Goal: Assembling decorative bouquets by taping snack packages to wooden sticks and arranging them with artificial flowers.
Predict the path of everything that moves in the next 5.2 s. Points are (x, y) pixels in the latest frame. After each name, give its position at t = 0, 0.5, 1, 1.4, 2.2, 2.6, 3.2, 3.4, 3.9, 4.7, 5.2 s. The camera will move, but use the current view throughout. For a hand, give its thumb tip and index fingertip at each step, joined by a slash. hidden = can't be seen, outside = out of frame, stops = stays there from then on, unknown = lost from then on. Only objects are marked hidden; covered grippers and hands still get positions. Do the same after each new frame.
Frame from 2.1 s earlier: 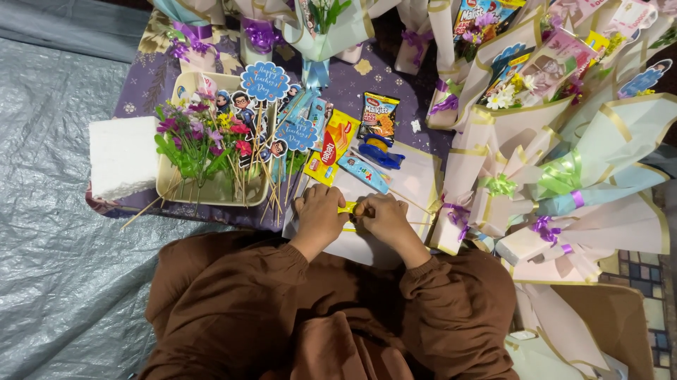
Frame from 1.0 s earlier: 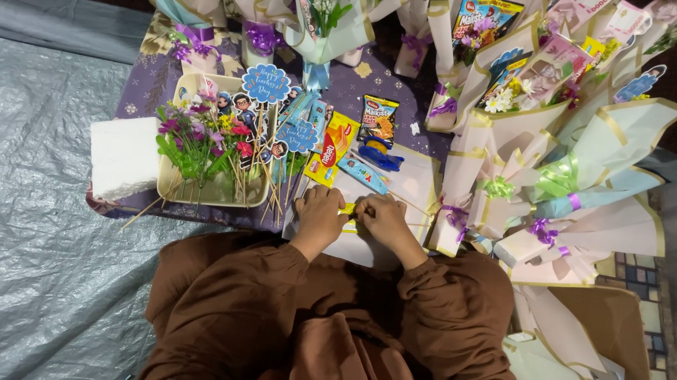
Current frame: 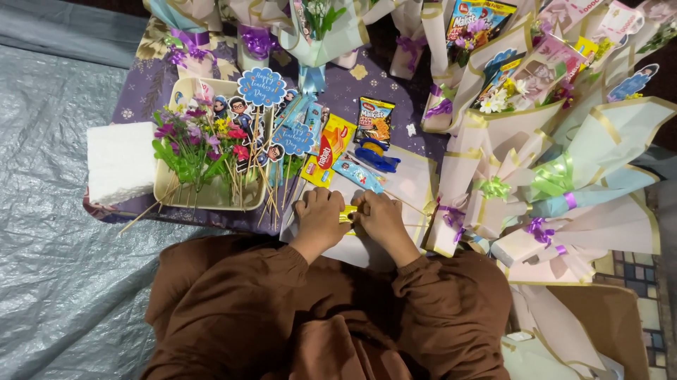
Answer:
strip of clear tape: hidden hidden hidden hidden hidden (402, 164) (401, 168) (400, 167) (407, 170) (385, 177) (382, 180)
left hand: (347, 224)/(341, 211) (350, 234)/(347, 209) (373, 160)/(384, 137) (377, 156)/(388, 140) (377, 157)/(385, 143) (379, 157)/(385, 144) (379, 158)/(387, 144) (379, 157)/(386, 143) (377, 154)/(388, 137) (382, 183)/(380, 183) (380, 196)/(380, 193)
right hand: (353, 217)/(359, 207) (354, 206)/(361, 207) (412, 165)/(400, 154) (401, 160)/(393, 158) (395, 161)/(395, 160) (410, 167)/(409, 169) (408, 173)/(408, 173) (406, 173)/(408, 170) (415, 173)/(410, 174) (387, 172)/(386, 172) (387, 177)/(387, 173)

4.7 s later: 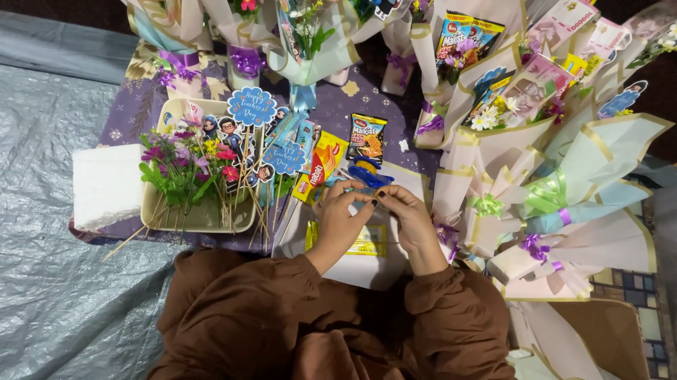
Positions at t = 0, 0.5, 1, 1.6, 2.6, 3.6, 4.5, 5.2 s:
yellow snack packet on a wooden stick: (351, 240) (351, 240) (351, 240) (336, 236) (340, 236) (340, 234) (355, 238) (355, 238)
strip of clear tape: (376, 197) (373, 200) (358, 209) (345, 231) (342, 233) hidden hidden hidden
left hand: (373, 203)/(371, 203) (371, 217)/(371, 214) (340, 206)/(347, 193) (325, 215)/(332, 202) (340, 242)/(336, 218) (340, 241)/(335, 219) (360, 218)/(349, 188) (371, 175)/(378, 163)
right hand: (378, 192)/(376, 192) (378, 198)/(378, 194) (367, 219)/(367, 218) (345, 232)/(346, 233) (348, 235)/(346, 238) (350, 234)/(351, 226) (378, 193)/(378, 192) (401, 183)/(392, 180)

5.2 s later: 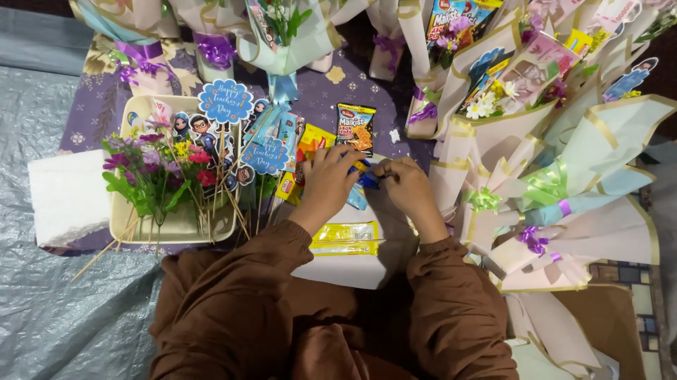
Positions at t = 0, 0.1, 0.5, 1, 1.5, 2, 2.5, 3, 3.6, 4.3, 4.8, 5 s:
strip of clear tape: hidden hidden hidden (381, 177) (383, 180) (383, 179) (384, 180) (378, 180) (371, 191) (363, 194) (362, 190) (358, 197)
left hand: (357, 173)/(364, 159) (357, 174)/(365, 159) (356, 173)/(366, 158) (355, 173)/(366, 160) (356, 172)/(365, 159) (358, 172)/(366, 159) (359, 172)/(367, 159) (363, 195)/(368, 180) (359, 204)/(359, 202) (357, 202)/(355, 203) (352, 205)/(350, 205) (350, 208)/(350, 207)
right hand: (389, 179)/(380, 175) (386, 178)/(380, 172) (381, 176)/(381, 172) (391, 180)/(393, 180) (393, 183)/(392, 182) (391, 183)/(393, 178) (389, 187)/(398, 178) (388, 177)/(386, 178) (382, 178)/(380, 179) (369, 187)/(366, 191) (381, 179)/(375, 174) (369, 185)/(366, 190)

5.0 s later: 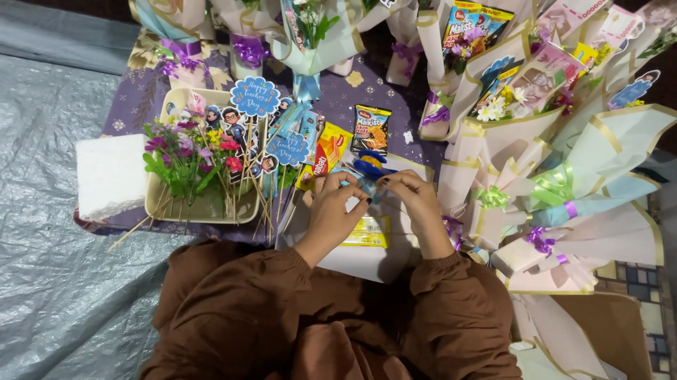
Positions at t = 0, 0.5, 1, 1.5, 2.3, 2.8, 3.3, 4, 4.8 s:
yellow snack packet on a wooden stick: (357, 231) (357, 231) (357, 231) (336, 232) (339, 230) (338, 230) (337, 228) (338, 229) (349, 230)
strip of clear tape: (374, 192) (369, 195) (346, 214) (337, 225) hidden hidden hidden hidden hidden
left hand: (366, 202)/(366, 201) (355, 203)/(361, 200) (329, 224)/(334, 221) (323, 230)/(327, 227) (336, 233)/(329, 222) (333, 234)/(327, 218) (333, 233)/(328, 215) (332, 236)/(328, 214) (336, 180)/(331, 170)
right hand: (385, 181)/(382, 185) (373, 192)/(373, 192) (358, 216)/(357, 216) (345, 230)/(344, 230) (348, 228)/(346, 229) (339, 232)/(343, 231) (342, 229)/(345, 224) (339, 225)/(344, 218) (402, 230)/(398, 215)

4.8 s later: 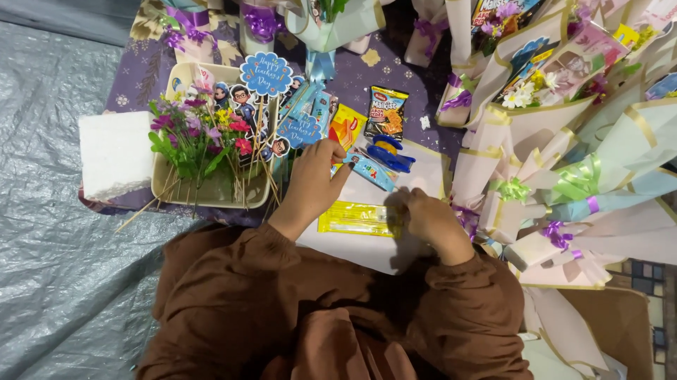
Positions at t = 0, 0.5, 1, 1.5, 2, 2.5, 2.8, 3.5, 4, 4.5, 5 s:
yellow snack packet on a wooden stick: (358, 218) (360, 173) (377, 130) (398, 144) (405, 159) (408, 167) (407, 171) (401, 180) (397, 190) (400, 188) (402, 177)
left hand: (346, 167)/(342, 157) (320, 120)/(307, 104) (380, 157)/(378, 155) (391, 174)/(393, 156) (394, 177)/(390, 179) (397, 175)/(388, 187) (398, 172)/(390, 186) (394, 172)/(390, 181) (397, 170)/(390, 179) (395, 172)/(395, 172) (393, 177)/(393, 164)
right hand: (413, 220)/(408, 204) (399, 213)/(406, 210) (381, 189)/(390, 188) (406, 174)/(419, 162) (404, 179)/(406, 175) (413, 173)/(410, 175) (413, 177)/(408, 176) (409, 175)/(407, 175) (409, 176)/(405, 176) (414, 171)/(406, 171) (408, 170)/(412, 157)

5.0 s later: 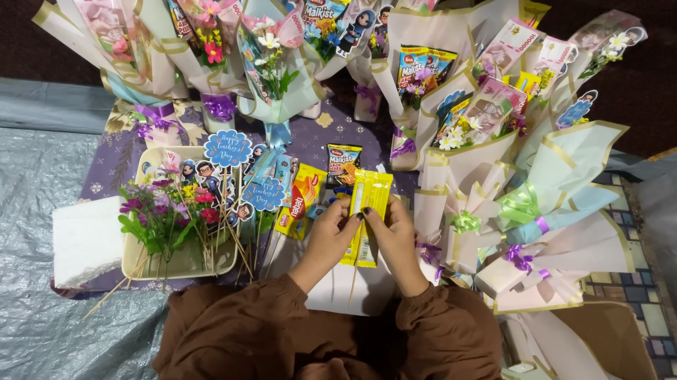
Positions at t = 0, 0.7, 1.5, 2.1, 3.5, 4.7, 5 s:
yellow snack packet on a wooden stick: (367, 216) (372, 204) (375, 201) (365, 194) (363, 209) (361, 232) (362, 235)
left hand: (358, 217)/(357, 205) (361, 225)/(361, 214) (361, 223)/(359, 207) (354, 214)/(352, 201) (355, 207)/(354, 208) (348, 209)/(348, 219) (346, 210)/(344, 216)
right hand: (371, 209)/(374, 197) (374, 205)/(387, 185) (379, 211)/(388, 189) (367, 214)/(371, 194) (382, 209)/(369, 211) stops

